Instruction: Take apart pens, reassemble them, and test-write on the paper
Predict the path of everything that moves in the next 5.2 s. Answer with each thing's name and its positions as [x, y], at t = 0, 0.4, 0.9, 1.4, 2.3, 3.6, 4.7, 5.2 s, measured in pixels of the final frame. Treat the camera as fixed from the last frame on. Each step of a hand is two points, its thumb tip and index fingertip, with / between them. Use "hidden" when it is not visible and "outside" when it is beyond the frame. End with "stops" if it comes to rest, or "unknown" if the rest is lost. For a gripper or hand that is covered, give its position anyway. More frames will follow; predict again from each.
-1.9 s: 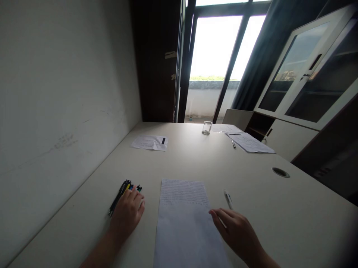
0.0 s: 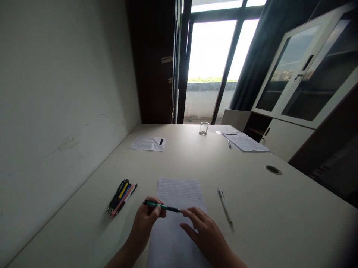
green pen barrel: [159, 206] [163, 214] [167, 221] stops
silver pen tip cone: [181, 211] [184, 214] hidden hidden hidden [185, 221] hidden hidden
black pen grip sleeve: [173, 209] [177, 214] [177, 220] stops
left hand: [161, 206]/[161, 206] [165, 215]/[164, 215] [166, 225]/[171, 222] [165, 222]/[168, 225] [166, 222]/[169, 222] stops
right hand: [183, 224]/[181, 214] [186, 218]/[184, 215] [185, 220]/[185, 222] [184, 223]/[183, 225] [184, 224]/[183, 222] [183, 226]/[182, 221] [184, 224]/[184, 223] [185, 223]/[184, 223]

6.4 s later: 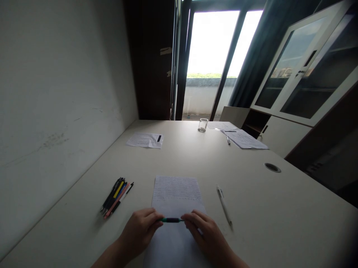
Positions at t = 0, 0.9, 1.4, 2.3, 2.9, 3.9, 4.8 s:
green pen barrel: [164, 220] [145, 224] [144, 225] [144, 220] [142, 225] hidden hidden
silver pen tip cone: [183, 220] [167, 212] [160, 208] [158, 211] stops
small metal pen spring: hidden hidden hidden [163, 221] hidden [171, 206] [161, 212]
thin pen ink refill: hidden [165, 230] [163, 231] [162, 221] [160, 223] [161, 215] [160, 224]
black pen grip sleeve: [173, 220] [154, 227] [154, 228] [153, 221] hidden hidden hidden
left hand: [161, 223]/[165, 222] [143, 224]/[148, 225] [143, 226]/[146, 226] [142, 222]/[147, 221] [139, 229]/[156, 223] [136, 226]/[155, 218] [137, 230]/[155, 226]
right hand: [188, 222]/[182, 221] [169, 209]/[166, 211] [160, 211]/[159, 210] [168, 222]/[167, 224] [165, 223]/[164, 226] [175, 210]/[176, 212] [170, 218]/[169, 221]

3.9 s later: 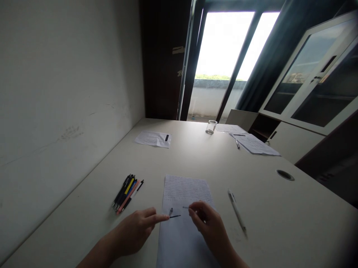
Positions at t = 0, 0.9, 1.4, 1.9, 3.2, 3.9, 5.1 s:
green pen barrel: hidden hidden hidden hidden hidden [151, 223] [169, 239]
small metal pen spring: [186, 208] [174, 213] stops
thin pen ink refill: [175, 216] [176, 224] [176, 223] [175, 223] [187, 215] [186, 218] [190, 221]
black pen grip sleeve: hidden hidden hidden hidden hidden [161, 220] [180, 241]
left hand: [150, 225]/[169, 219] [152, 229]/[171, 227] [151, 230]/[170, 226] [153, 229]/[171, 226] [154, 224]/[170, 219] [155, 226]/[161, 223] [169, 243]/[175, 239]
right hand: [190, 211]/[191, 214] [183, 219]/[181, 222] [183, 217]/[179, 218] [180, 223]/[179, 225] [196, 230]/[195, 238] [191, 239]/[193, 242] [184, 246]/[185, 243]

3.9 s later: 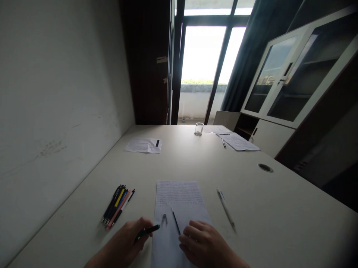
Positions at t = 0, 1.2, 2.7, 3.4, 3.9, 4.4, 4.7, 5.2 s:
green pen barrel: [143, 233] [161, 247] [164, 246] stops
black pen grip sleeve: [153, 229] [204, 259] [204, 263] [212, 255] [205, 228] [201, 224] [207, 226] [207, 226]
left hand: [146, 235]/[153, 232] [161, 251]/[167, 246] [159, 246]/[162, 248] [159, 245]/[162, 246] [160, 247]/[163, 247] [160, 247]/[163, 246] [160, 247]/[163, 246] [160, 248]/[166, 247]
right hand: [182, 243]/[184, 246] [176, 251]/[177, 248] [179, 249]/[175, 245] [185, 239]/[179, 235] [191, 220]/[189, 218] [189, 221]/[186, 218] [191, 223]/[187, 215] [178, 262]/[174, 246]

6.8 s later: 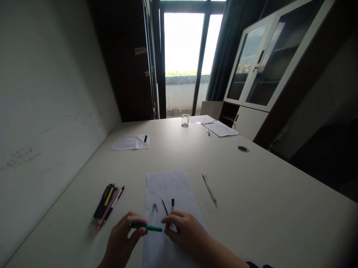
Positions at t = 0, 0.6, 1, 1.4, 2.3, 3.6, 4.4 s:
green pen barrel: [147, 227] [148, 222] [148, 223] [146, 223] [151, 219] [188, 196] [186, 196]
left hand: [143, 227]/[144, 224] [146, 221]/[147, 222] [144, 222]/[146, 223] [145, 223]/[147, 224] [147, 218]/[147, 216] [148, 225]/[149, 204] [148, 224]/[149, 204]
right hand: [168, 231]/[161, 224] [168, 235]/[161, 225] [168, 234]/[161, 225] [168, 235]/[161, 226] [168, 227]/[166, 225] [192, 208]/[196, 213] [191, 209]/[197, 214]

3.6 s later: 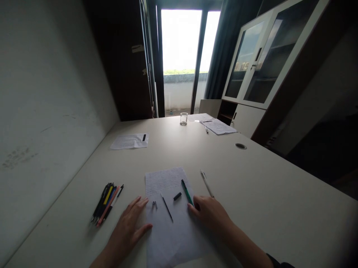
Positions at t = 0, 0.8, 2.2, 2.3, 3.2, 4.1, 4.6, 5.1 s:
green pen barrel: [187, 193] [186, 193] [187, 195] [188, 195] [188, 193] [163, 226] [159, 219] [159, 219]
left hand: [148, 222]/[149, 202] [148, 222]/[149, 202] [149, 222]/[150, 203] [149, 222]/[150, 203] [148, 221]/[150, 203] [155, 229]/[161, 224] [153, 225]/[157, 224] [153, 224]/[156, 223]
right hand: [191, 205]/[195, 210] [190, 206]/[196, 211] [192, 205]/[194, 210] [192, 205]/[194, 209] [194, 203]/[196, 206] [175, 229]/[173, 221] [181, 210]/[176, 204] [184, 207]/[176, 202]

